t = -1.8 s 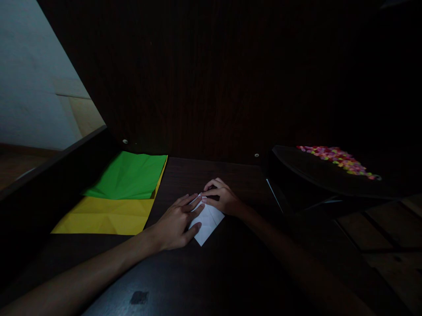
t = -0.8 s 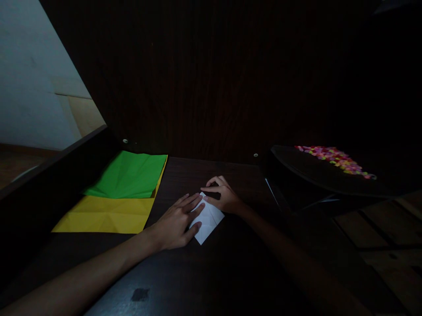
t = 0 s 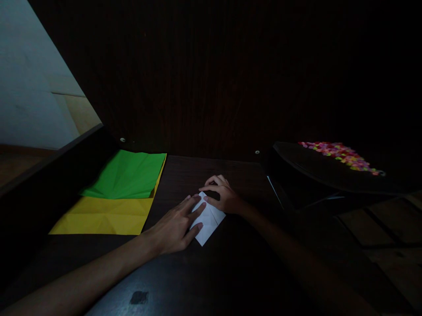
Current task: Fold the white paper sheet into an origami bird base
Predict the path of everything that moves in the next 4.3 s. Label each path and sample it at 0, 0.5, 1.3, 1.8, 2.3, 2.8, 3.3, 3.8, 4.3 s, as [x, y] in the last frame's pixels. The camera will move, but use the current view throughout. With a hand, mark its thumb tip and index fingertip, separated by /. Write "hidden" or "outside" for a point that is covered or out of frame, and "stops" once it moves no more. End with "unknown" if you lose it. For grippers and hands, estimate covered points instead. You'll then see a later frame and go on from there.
folded white paper: [207, 219] [207, 219] [208, 218] [207, 217] [207, 216] [204, 206] [195, 199] [203, 208] [202, 223]
left hand: [201, 226]/[207, 205] [202, 227]/[208, 204] [201, 243]/[208, 208] [205, 246]/[209, 217] [202, 245]/[211, 212] [201, 218]/[206, 193] [195, 198]/[198, 195] [195, 207]/[196, 186] [191, 199]/[205, 202]
right hand: [204, 198]/[198, 192] [204, 196]/[200, 195] [202, 190]/[202, 190] [214, 198]/[210, 198] [214, 203]/[212, 196] [220, 209]/[214, 193] [209, 204]/[209, 203] [215, 199]/[214, 195] [215, 203]/[209, 204]

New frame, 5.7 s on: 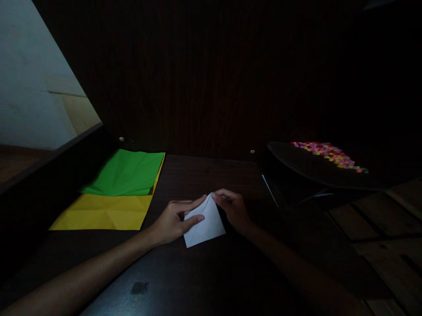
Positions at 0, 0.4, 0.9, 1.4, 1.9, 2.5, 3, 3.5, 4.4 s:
folded white paper: [204, 222] [205, 224] [204, 225] [203, 225] [203, 222] [202, 227] [203, 229] [207, 214] [204, 228]
left hand: [204, 218]/[208, 196] [205, 220]/[210, 198] [204, 220]/[210, 199] [204, 220]/[211, 200] [205, 218]/[207, 195] [207, 220]/[206, 218] [208, 223]/[206, 221] [203, 208]/[205, 214] [203, 211]/[207, 216]
right hand: [213, 194]/[211, 202] [212, 196]/[210, 203] [210, 199]/[207, 204] [210, 199]/[207, 204] [210, 196]/[207, 202] [208, 198]/[207, 203] [208, 199]/[207, 205] [218, 189]/[217, 195] [208, 200]/[209, 204]

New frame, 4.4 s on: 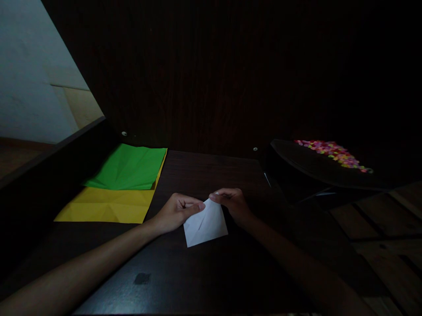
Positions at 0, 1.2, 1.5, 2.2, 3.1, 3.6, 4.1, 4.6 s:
folded white paper: [206, 223] [204, 222] [203, 221] [204, 219] [204, 202] [206, 204] [204, 202] [208, 199]
left hand: [206, 207]/[209, 212] [207, 211]/[211, 195] [206, 209]/[211, 193] [205, 207]/[207, 191] [199, 190]/[199, 195] [200, 194]/[202, 193] [199, 192]/[197, 193] [197, 189]/[194, 180]
right hand: [210, 196]/[211, 200] [210, 196]/[212, 198] [211, 195]/[211, 200] [212, 192]/[211, 198] [209, 200]/[203, 188] [213, 200]/[202, 198] [206, 205]/[206, 190] [209, 202]/[211, 189]

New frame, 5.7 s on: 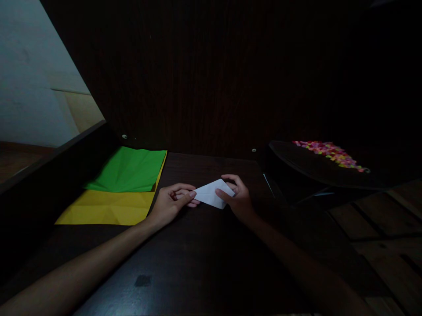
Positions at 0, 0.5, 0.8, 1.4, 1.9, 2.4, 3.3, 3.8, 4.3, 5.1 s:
folded white paper: [214, 193] [214, 197] [214, 199] [211, 193] [212, 194] [213, 193] [214, 187] [210, 201] [204, 197] [204, 198]
left hand: [198, 195]/[197, 190] [205, 207]/[209, 199] [203, 206]/[208, 200] [204, 205]/[203, 205] [210, 216]/[208, 212] [209, 221]/[210, 212] [203, 208]/[208, 201] [205, 221]/[211, 217] [203, 217]/[209, 205] [203, 215]/[208, 193]
right hand: [216, 191]/[221, 178] [215, 191]/[218, 183] [215, 190]/[214, 193] [217, 189]/[214, 186] [214, 190]/[217, 183] [215, 189]/[218, 183] [216, 185]/[220, 183] [211, 195]/[211, 184] [210, 212]/[204, 199] [208, 214]/[202, 198]

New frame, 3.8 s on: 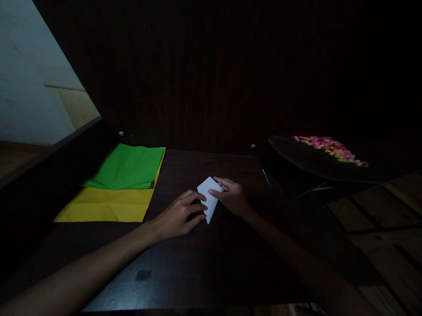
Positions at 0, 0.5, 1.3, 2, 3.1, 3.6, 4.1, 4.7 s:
left hand: [204, 216]/[210, 212] [202, 213]/[208, 201] [202, 210]/[207, 189] [202, 211]/[206, 189] [202, 207]/[207, 191] stops
right hand: [210, 191]/[210, 180] [209, 207]/[203, 195] [207, 210]/[201, 195] [206, 210]/[202, 195] [203, 212]/[202, 197] [204, 216]/[202, 197] [203, 216]/[204, 197] [205, 211]/[203, 197]

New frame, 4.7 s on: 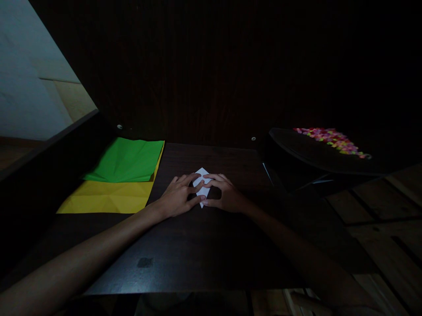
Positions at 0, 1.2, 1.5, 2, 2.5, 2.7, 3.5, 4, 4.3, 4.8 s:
left hand: [203, 198]/[206, 185] [203, 198]/[207, 189] [204, 200]/[208, 197] [205, 200]/[208, 197] [205, 200]/[208, 196] [205, 200]/[208, 196] [205, 198]/[208, 195] [204, 202]/[208, 196] [202, 205]/[208, 194] [202, 205]/[208, 190]
right hand: [204, 203]/[203, 190] [205, 203]/[204, 188] [209, 197]/[204, 188] [207, 195]/[204, 189] [207, 196]/[204, 189] [207, 195]/[204, 189] [208, 187]/[205, 180] [213, 177]/[209, 175] [216, 177]/[210, 178] [209, 184]/[206, 181]

